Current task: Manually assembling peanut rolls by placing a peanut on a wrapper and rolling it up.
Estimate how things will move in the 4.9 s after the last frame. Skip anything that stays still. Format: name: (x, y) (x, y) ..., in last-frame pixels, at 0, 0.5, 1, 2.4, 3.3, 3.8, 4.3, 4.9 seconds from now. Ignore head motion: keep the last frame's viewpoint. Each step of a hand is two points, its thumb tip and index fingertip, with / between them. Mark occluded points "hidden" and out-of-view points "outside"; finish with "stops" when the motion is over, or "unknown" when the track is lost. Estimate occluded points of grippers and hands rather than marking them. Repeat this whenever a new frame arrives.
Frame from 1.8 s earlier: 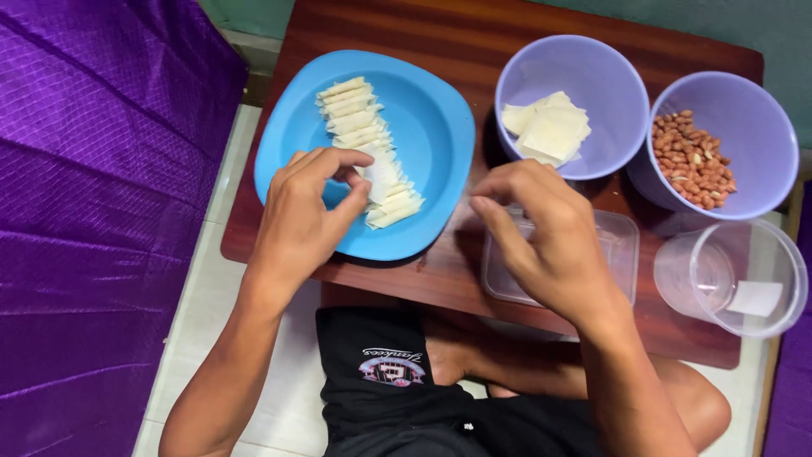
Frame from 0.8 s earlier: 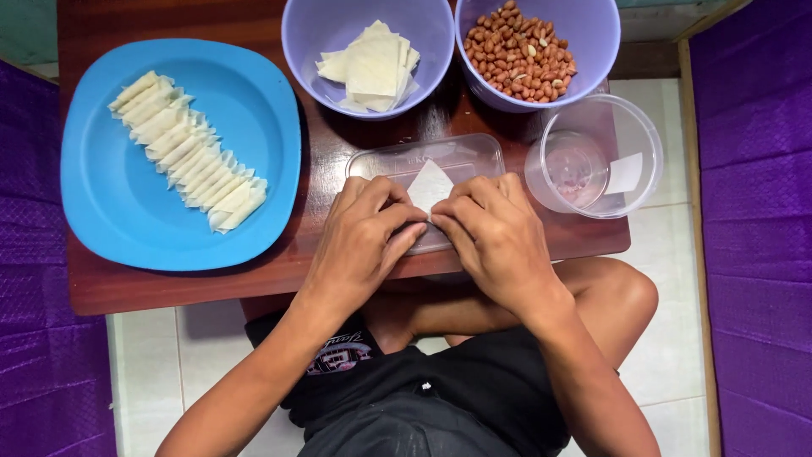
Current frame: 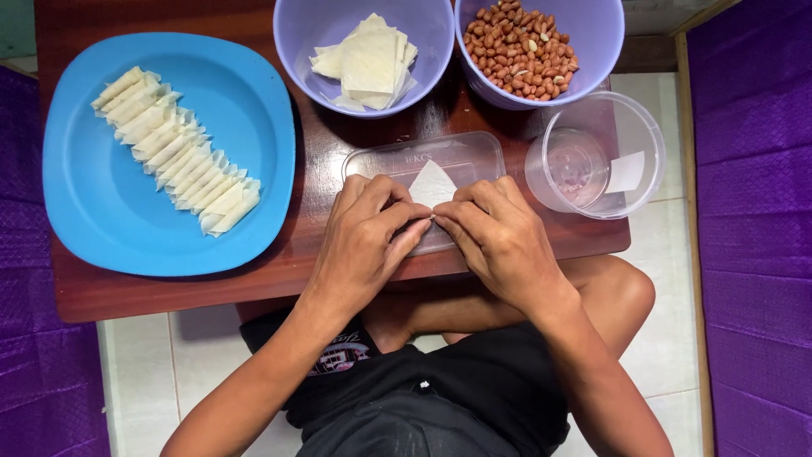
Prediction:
left hand: (427, 223)/(427, 219) (427, 220)/(425, 219) (423, 221)/(423, 214) (428, 214)/(426, 211) (430, 208)/(425, 201) (432, 215)/(423, 214) (430, 209)/(422, 208) (428, 207)/(420, 206)

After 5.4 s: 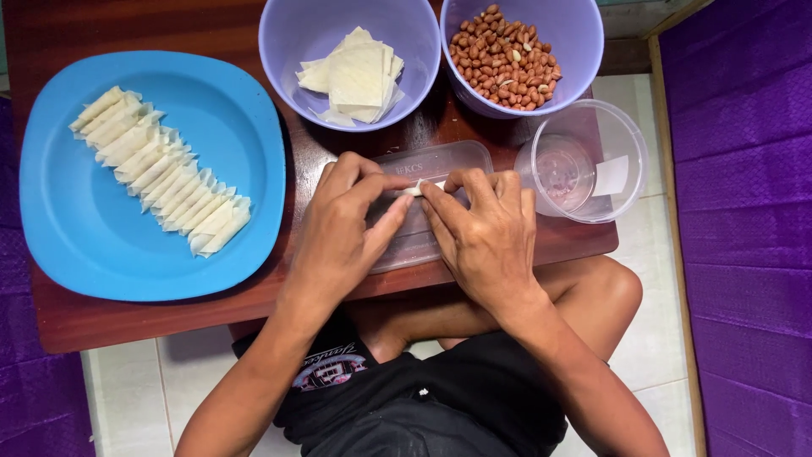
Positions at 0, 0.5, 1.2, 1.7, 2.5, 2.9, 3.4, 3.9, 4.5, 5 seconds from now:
white wrapper for a peanut roll: (420, 188) (413, 182) (423, 210) (428, 211) (416, 240) (375, 263) (225, 283) (101, 234) (93, 193) (102, 188)
left hand: (410, 201)/(409, 188) (392, 201)/(396, 187) (426, 222)/(429, 210) (438, 226)/(432, 217) (432, 261)/(416, 222) (384, 278)/(383, 262) (220, 295)/(212, 283) (98, 247)/(84, 232) (79, 201)/(85, 197) (97, 203)/(95, 198)
right hand: (424, 196)/(425, 192) (432, 185)/(427, 184) (448, 217)/(429, 214) (443, 225)/(440, 218) (432, 254)/(414, 244) (391, 273)/(383, 272) (240, 290)/(234, 287) (122, 232)/(125, 231) (111, 184)/(111, 184) (123, 181)/(115, 175)

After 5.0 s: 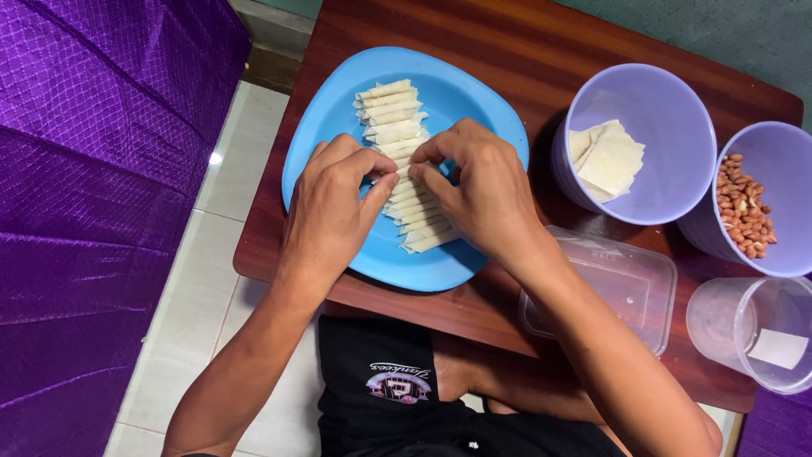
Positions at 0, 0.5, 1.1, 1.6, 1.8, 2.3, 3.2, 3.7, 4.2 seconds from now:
white square wrapper: hidden hidden hidden (594, 168) (616, 165) (751, 111) (714, 151) (688, 161) (704, 170)
left hand: (389, 178)/(391, 174) (390, 180)/(389, 170) (499, 200)/(500, 192) (602, 203)/(603, 195) (611, 184)/(611, 177) (708, 82)/(688, 77) (720, 131)/(733, 111) (716, 145)/(705, 128) (713, 153)/(707, 147)
right hand: (422, 171)/(418, 165) (432, 178)/(427, 163) (578, 190)/(573, 178) (612, 164)/(612, 148) (641, 154)/(647, 148) (786, 135)/(802, 105) (740, 149)/(779, 109) (708, 154)/(721, 124) (736, 150)/(728, 137)

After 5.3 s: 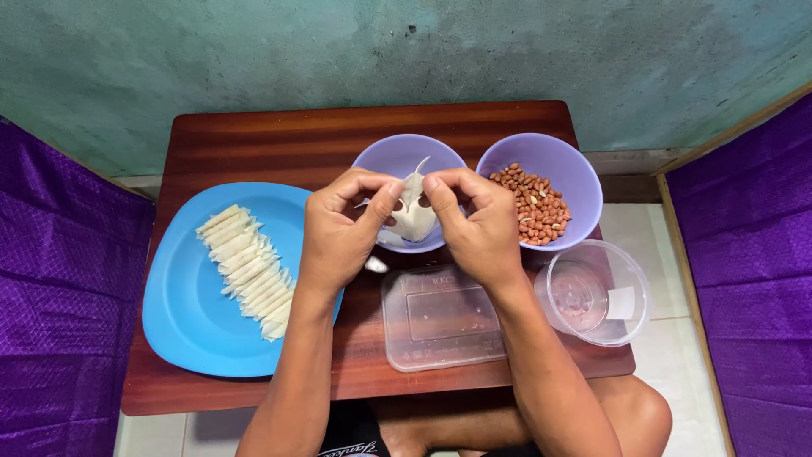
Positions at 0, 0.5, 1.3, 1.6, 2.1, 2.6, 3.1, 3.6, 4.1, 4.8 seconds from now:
white square wrapper: (409, 190) (385, 167) (383, 194) (405, 193) (420, 205) (438, 199) (437, 201) (433, 206) (432, 210) (438, 215)
left hand: (398, 186)/(403, 185) (352, 165)/(361, 167) (348, 173)/(354, 180) (409, 199)/(404, 182) (402, 198)/(403, 190) (408, 210)/(409, 203) (411, 214)/(407, 209) (413, 217)/(406, 211) (410, 220)/(404, 215) (414, 228)/(410, 225)
right hand: (431, 179)/(418, 189) (457, 163)/(443, 180) (414, 189)/(410, 177) (424, 187)/(418, 186) (432, 193)/(428, 188) (424, 199)/(421, 197) (421, 203)/(417, 198) (416, 211)/(416, 196) (418, 218)/(418, 200) (428, 222)/(424, 206)

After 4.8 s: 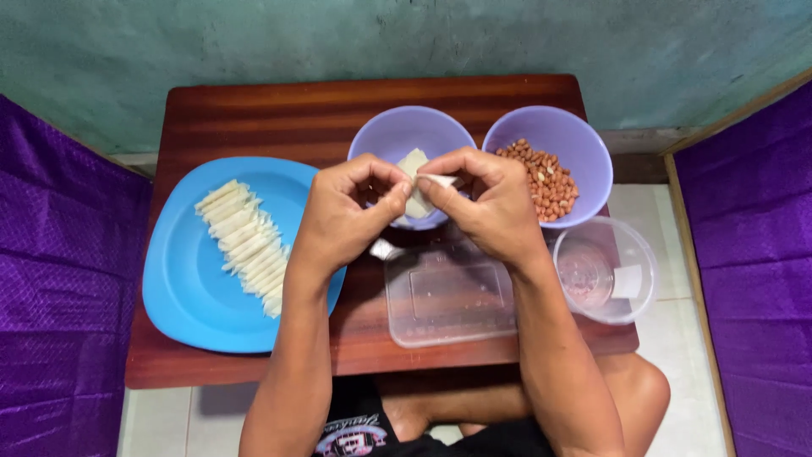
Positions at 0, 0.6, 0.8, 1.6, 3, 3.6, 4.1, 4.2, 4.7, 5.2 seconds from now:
white square wrapper: (436, 182) (444, 301) (434, 316) (437, 324) (445, 330) (447, 326) (453, 337) (456, 332) (451, 292) (447, 262)
left hand: (412, 195)/(408, 191) (424, 290)/(424, 288) (421, 299)/(423, 294) (420, 305)/(421, 307) (430, 315)/(428, 315) (433, 317)/(431, 316) (437, 325)/(436, 317) (440, 323)/(440, 311) (434, 295)/(435, 288) (435, 260)/(431, 239)
right hand: (426, 189)/(422, 172) (435, 303)/(445, 283) (418, 334)/(445, 310) (413, 331)/(439, 316) (424, 327)/(446, 316) (431, 329)/(445, 315) (447, 332)/(447, 321) (449, 326)/(448, 317) (467, 299)/(458, 284) (465, 264)/(473, 249)

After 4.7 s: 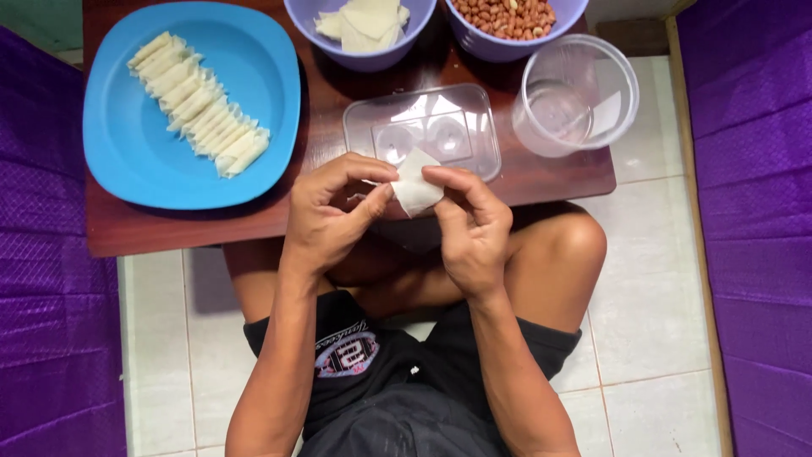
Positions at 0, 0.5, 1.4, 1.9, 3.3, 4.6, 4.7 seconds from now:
white square wrapper: (415, 183) (409, 147) (413, 136) (421, 154) stops
left hand: (395, 187)/(395, 179) (395, 146)/(389, 118) (406, 153)/(404, 142) outside outside (477, 3)/outside (477, 1)/outside
right hand: (435, 192)/(423, 173) (433, 152)/(442, 132) (424, 140)/(422, 134) outside outside (515, 21)/(516, 19) (531, 2)/(531, 2)

